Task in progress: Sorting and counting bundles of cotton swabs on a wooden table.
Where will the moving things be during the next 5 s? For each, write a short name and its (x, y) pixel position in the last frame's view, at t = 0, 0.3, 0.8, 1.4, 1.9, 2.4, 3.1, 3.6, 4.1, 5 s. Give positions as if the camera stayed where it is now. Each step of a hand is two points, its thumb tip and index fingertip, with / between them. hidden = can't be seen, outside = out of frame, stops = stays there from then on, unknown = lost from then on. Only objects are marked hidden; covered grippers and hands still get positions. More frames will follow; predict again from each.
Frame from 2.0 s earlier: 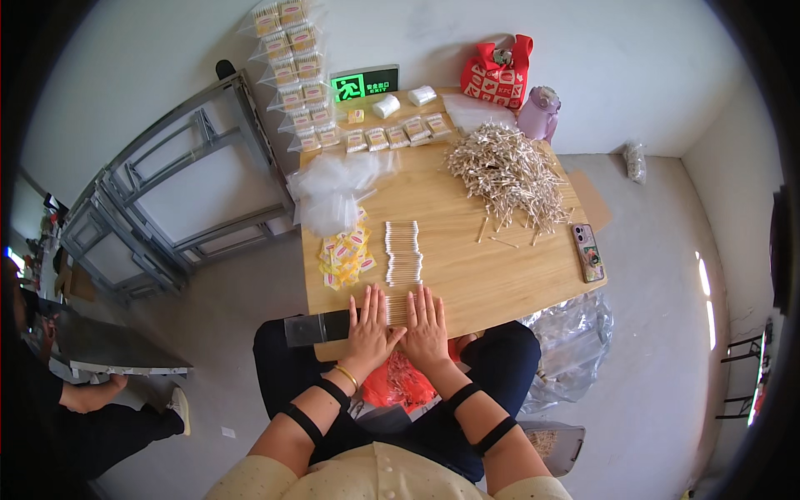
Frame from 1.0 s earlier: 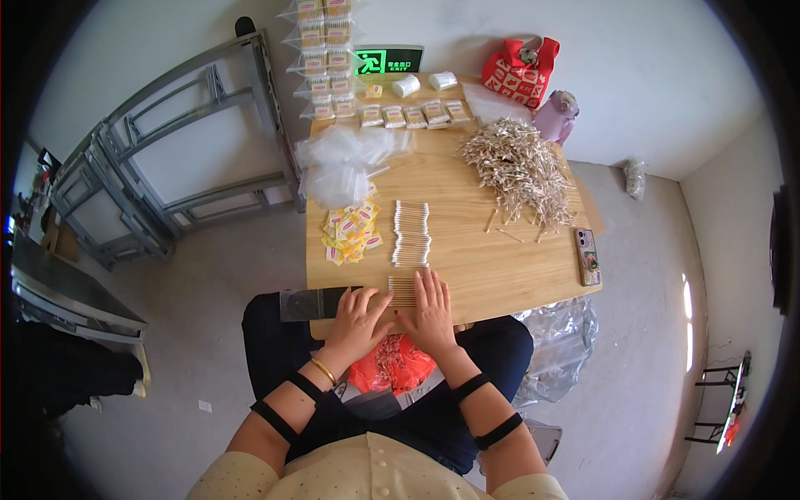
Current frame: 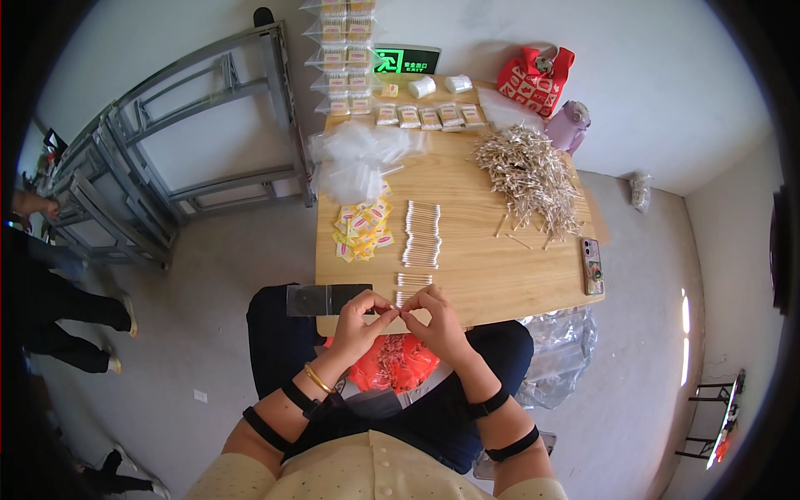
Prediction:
single cotton swab: (405, 310) (394, 334) (391, 348) (424, 283) hidden hidden hidden hidden hidden hidden
left hand: (395, 313)/(390, 310) (390, 328)/(385, 327) (392, 350)/(388, 347) (382, 344)/(378, 329) (393, 297)/(395, 279) (383, 307)/(385, 282) (383, 323)/(384, 297) stops
right hand: (404, 316)/(406, 308) (400, 344)/(399, 343) (398, 357)/(397, 354) (424, 291)/(425, 286) (424, 291)/(424, 273) (421, 303)/(424, 278) (411, 327)/(407, 306) (412, 319)/(409, 299) (412, 311)/(412, 292) (414, 301)/(415, 283)

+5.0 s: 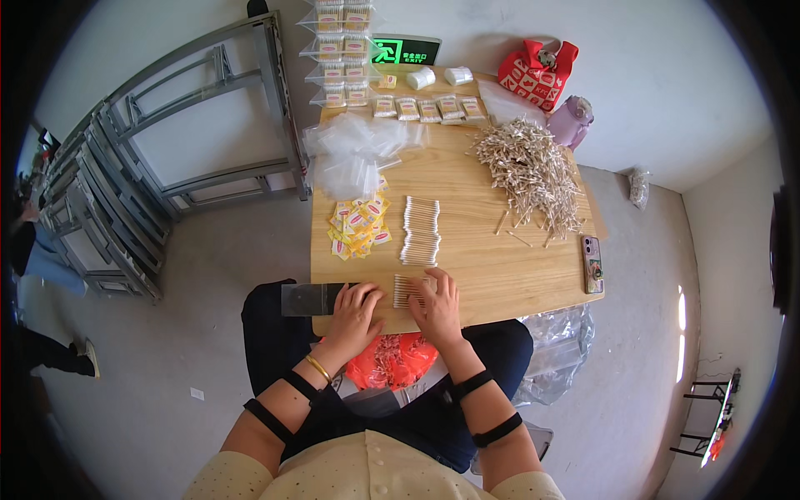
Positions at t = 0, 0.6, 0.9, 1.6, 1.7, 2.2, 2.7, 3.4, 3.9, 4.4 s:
small batch of cotton swabs: (409, 291) (410, 293) (415, 292) (404, 296) (404, 296) (404, 296) (404, 296) (404, 296) (377, 296) (351, 295)
yellow paper label: hidden hidden hidden hidden hidden (359, 201) (391, 290) (388, 283) (388, 283) hidden
left hand: (381, 322)/(381, 294) (397, 314)/(393, 284) (409, 303)/(403, 276) (351, 222)/(343, 214) (361, 217)/(352, 209) (358, 210)/(350, 208) (396, 286)/(393, 279) (312, 301)/(301, 303) (341, 290)/(337, 292) (343, 291)/(334, 294)
right hand: (411, 300)/(413, 281) (421, 299)/(428, 275) (418, 307)/(431, 277) (397, 315)/(420, 277) (397, 314)/(420, 277) unknown

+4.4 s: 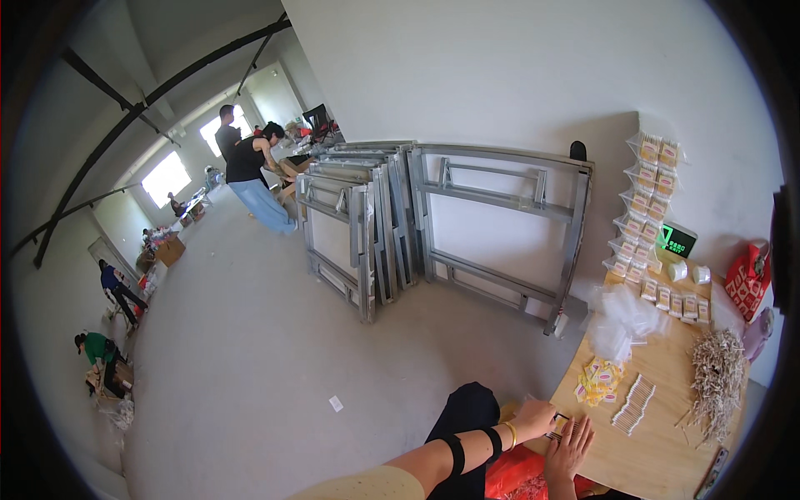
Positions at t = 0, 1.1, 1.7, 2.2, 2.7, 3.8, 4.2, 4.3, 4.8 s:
small batch of cotton swabs: (562, 426) (550, 423) (547, 421) (541, 415) stops
left hand: (552, 421)/(543, 419) (546, 416)/(545, 402) (544, 417)/(534, 410) (540, 412)/(536, 411) (526, 392)/(518, 403) (582, 427)/(586, 409) (595, 442)/(609, 418) stops
right hand: (552, 444)/(575, 420) (533, 435)/(566, 414) (528, 435)/(566, 414) (524, 431)/(560, 410) (526, 433)/(559, 411) (590, 444)/(617, 425) (590, 445)/(613, 427) (589, 446)/(613, 427) (599, 438)/(614, 420)

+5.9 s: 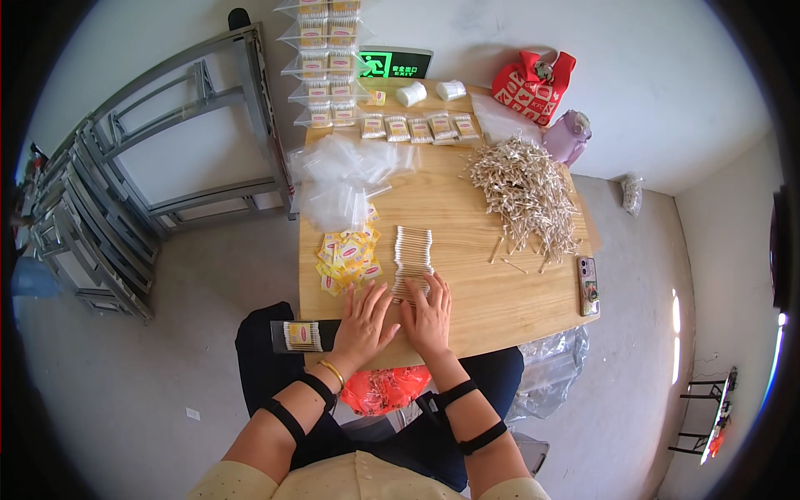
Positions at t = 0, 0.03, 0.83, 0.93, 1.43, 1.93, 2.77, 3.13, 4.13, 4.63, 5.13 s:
small batch of cotton swabs: (412, 282) (413, 282) (407, 284) (407, 285) (408, 292) (413, 306) stops
single cotton swab: hidden hidden hidden hidden hidden hidden hidden (404, 282) (375, 357) (385, 382) hidden
left hand: (398, 325)/(388, 295) (397, 325)/(388, 295) (399, 326)/(388, 295) (399, 326)/(388, 295) (409, 320)/(400, 281) (408, 331)/(398, 288) (380, 314)/(374, 294) (364, 326)/(359, 309) (365, 362)/(359, 357) (374, 389)/(370, 385) (364, 394)/(360, 380)
right hand: (404, 302)/(410, 280) (404, 302)/(410, 280) (412, 286)/(413, 272) (413, 285)/(413, 272) (414, 290)/(410, 279) (420, 318)/(429, 290) (419, 291)/(422, 288) (411, 281)/(413, 279) (384, 357)/(385, 355) (397, 384)/(395, 383) (404, 385)/(406, 379)

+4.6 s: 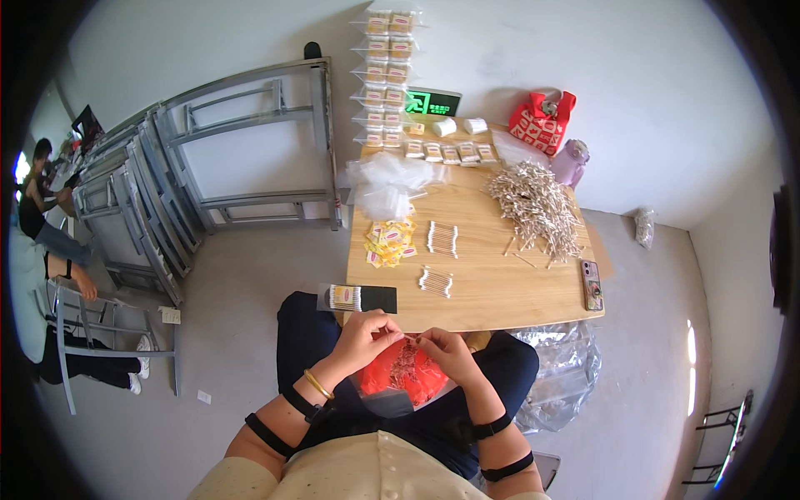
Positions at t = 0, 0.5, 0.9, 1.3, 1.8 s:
left hand: (402, 337)/(399, 335) (390, 355)/(388, 342) (371, 343)/(368, 332) (369, 339)/(364, 330) (352, 334)/(348, 326)
right hand: (421, 343)/(419, 344) (423, 371)/(425, 368) (428, 344)/(429, 348) (487, 302)/(487, 299) (478, 302)/(483, 299)

